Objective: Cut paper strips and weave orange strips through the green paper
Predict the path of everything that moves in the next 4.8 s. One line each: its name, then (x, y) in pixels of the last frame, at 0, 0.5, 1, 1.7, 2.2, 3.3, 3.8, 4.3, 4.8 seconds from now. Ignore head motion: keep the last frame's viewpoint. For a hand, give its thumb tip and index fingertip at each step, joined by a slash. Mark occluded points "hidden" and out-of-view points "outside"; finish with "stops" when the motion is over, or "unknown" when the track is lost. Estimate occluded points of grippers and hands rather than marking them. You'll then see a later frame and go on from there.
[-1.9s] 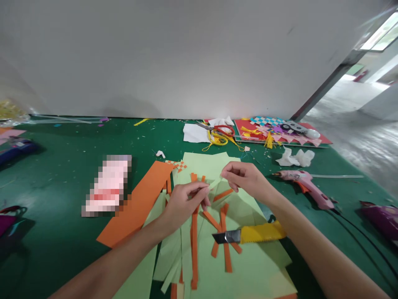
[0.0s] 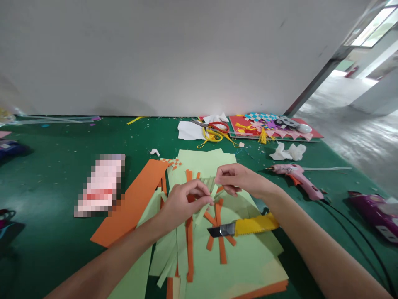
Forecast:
yellow utility knife: (246, 226) (244, 227) (255, 228) (240, 220) stops
light green paper strip: (206, 206) (201, 190) stops
light green paper strip: hidden hidden hidden hidden hidden hidden (163, 183) (156, 179) (183, 167)
left hand: (214, 198)/(210, 199) (220, 219)/(223, 222) (220, 216)/(227, 221) (176, 165)/(180, 164) (153, 156)/(156, 157) (137, 150)/(138, 154) (142, 151)/(141, 155) unknown
right hand: (217, 181)/(221, 186) (257, 227)/(245, 220) (268, 227)/(260, 227) (213, 201)/(208, 201) (168, 218)/(174, 207) (169, 203)/(156, 200) (167, 195)/(165, 201) (174, 173)/(174, 174) (190, 162)/(187, 150)

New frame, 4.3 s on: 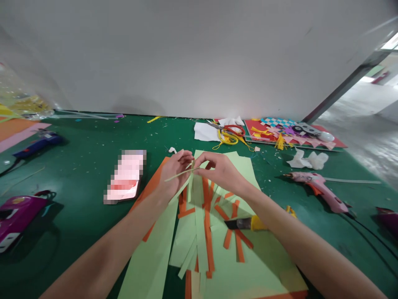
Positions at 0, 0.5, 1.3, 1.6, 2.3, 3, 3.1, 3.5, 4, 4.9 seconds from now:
light green paper strip: (181, 174) (204, 165) (207, 172) (208, 174) (207, 170) (236, 161) (226, 185) (214, 179) (214, 179) (230, 200)
light green paper strip: hidden (212, 178) (212, 169) (201, 180) (203, 179) (203, 170) (205, 173) (210, 173) (211, 176) hidden
right hand: (197, 169)/(197, 170) (212, 160)/(208, 148) (214, 155)/(212, 163) (213, 162)/(214, 166) (216, 152)/(215, 158) (233, 151)/(235, 157) (226, 163)/(228, 167) (214, 162)/(216, 168) (211, 173)/(225, 175) (230, 193)/(236, 199)

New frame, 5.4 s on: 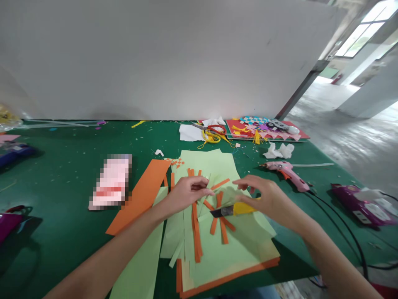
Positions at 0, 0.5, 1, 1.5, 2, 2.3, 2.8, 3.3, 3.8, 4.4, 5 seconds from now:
yellow utility knife: (241, 208) (251, 201) (228, 181) (209, 178) stops
light green paper strip: (207, 187) (208, 194) (202, 189) (199, 170) (210, 177) (213, 181) (209, 187) (210, 191) (212, 187) (212, 184) (213, 181)
light green paper strip: hidden hidden hidden hidden hidden hidden (206, 177) (204, 196) (204, 203) (205, 201) (194, 187)
light green paper strip: hidden (215, 210) (215, 210) (215, 210) (215, 210) (215, 210) (215, 210) (215, 210) (215, 210) (218, 206) (220, 197)
left hand: (214, 191)/(210, 191) (211, 193)/(215, 189) (206, 177)/(205, 178) (201, 173)/(199, 170) (213, 183)/(209, 176) (215, 188)/(212, 186) (211, 182)/(207, 189) (213, 185)/(206, 191) (215, 190)/(205, 195) (214, 187)/(203, 193) (211, 186)/(209, 184)
right hand: (237, 195)/(233, 186) (255, 205)/(250, 197) (226, 184)/(229, 182) (208, 182)/(206, 176) (215, 174)/(218, 179) (213, 177)/(219, 184) (212, 177)/(217, 188) (213, 177)/(218, 187) (225, 184)/(226, 185) (233, 203)/(233, 205) (234, 192)/(233, 196)

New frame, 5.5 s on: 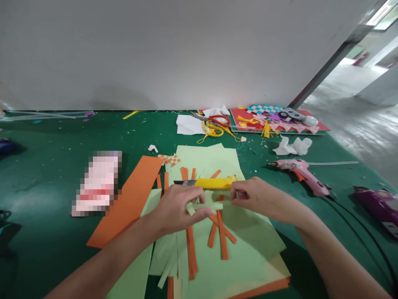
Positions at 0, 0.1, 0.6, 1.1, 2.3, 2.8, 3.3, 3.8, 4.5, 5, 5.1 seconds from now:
light green paper strip: (208, 206) (202, 212) (200, 212) (215, 196) (192, 183) (195, 185) (206, 183) (193, 173) (198, 175) (201, 181) (203, 179)
light green paper strip: (191, 208) (192, 211) (198, 225) stops
light green paper strip: (221, 202) (221, 201) (217, 178) (216, 179) hidden hidden hidden hidden hidden hidden hidden
orange paper strip: (222, 230) (222, 230) (222, 230) (222, 230) (224, 237) (226, 241) (220, 183) (225, 172) (217, 175) (212, 190) (214, 194)
left hand: (214, 211)/(203, 205) (212, 213)/(199, 212) (211, 208)/(204, 201) (207, 198)/(218, 194) (195, 174)/(203, 174) (204, 183)/(210, 184) (204, 183)/(208, 190) (196, 175)/(201, 178) (197, 178)/(201, 176) (204, 182)/(209, 185) (203, 182)/(209, 186)
right hand: (237, 199)/(237, 204) (236, 198)/(238, 203) (234, 182)/(237, 187) (219, 199)/(224, 204) (218, 215)/(221, 209) (220, 213)/(223, 213) (236, 176)/(234, 179) (248, 170)/(245, 170) (237, 173)/(234, 175) (220, 192)/(219, 169) (218, 193)/(217, 167)

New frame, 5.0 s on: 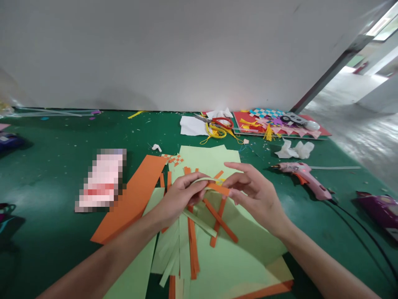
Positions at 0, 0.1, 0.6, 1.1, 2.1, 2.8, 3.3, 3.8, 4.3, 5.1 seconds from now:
light green paper strip: (205, 179) (207, 178) (207, 196) (213, 185) (208, 201) (194, 192) (198, 192) (198, 192) (197, 194) (200, 193)
orange paper strip: (217, 189) (219, 192) (235, 192) (216, 188) (209, 183) (212, 177) (219, 192) (220, 189) (220, 189) (228, 201)
left hand: (208, 180)/(213, 184) (208, 180)/(214, 185) (213, 187)/(218, 192) (213, 184)/(214, 192) (217, 188)/(216, 194) (204, 175)/(199, 191) (209, 181)/(202, 196) (205, 175)/(205, 194) (210, 181)/(210, 192) (214, 187)/(214, 199)
right hand: (225, 190)/(224, 168) (222, 191)/(222, 166) (228, 189)/(208, 174) (224, 186)/(217, 191) (216, 191)/(221, 203) (220, 187)/(231, 197) (217, 191)/(222, 207) (218, 192)/(224, 207) (218, 192)/(226, 208) (218, 189)/(222, 205)

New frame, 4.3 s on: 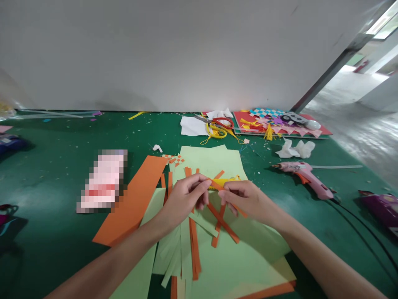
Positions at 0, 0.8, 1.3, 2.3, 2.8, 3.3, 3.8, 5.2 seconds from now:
light green paper strip: (198, 194) (201, 193) (205, 194) (202, 218) (204, 218) (197, 210) (193, 206) (196, 205)
orange paper strip: (221, 189) (230, 200) (225, 199) (217, 191) (219, 193) (219, 185) (224, 182) (226, 180)
left hand: (211, 181)/(211, 192) (215, 187)/(216, 199) (216, 187)/(218, 185) (220, 191)/(224, 191) (220, 191)/(221, 194) (209, 180)/(208, 189) (205, 175)/(203, 185) (206, 177)/(205, 185)
right hand: (219, 192)/(228, 208) (220, 189)/(223, 205) (221, 192)/(226, 208) (222, 192)/(227, 209) (223, 191)/(229, 208) (228, 183)/(234, 199) (225, 186)/(233, 199) (210, 239)/(218, 232)

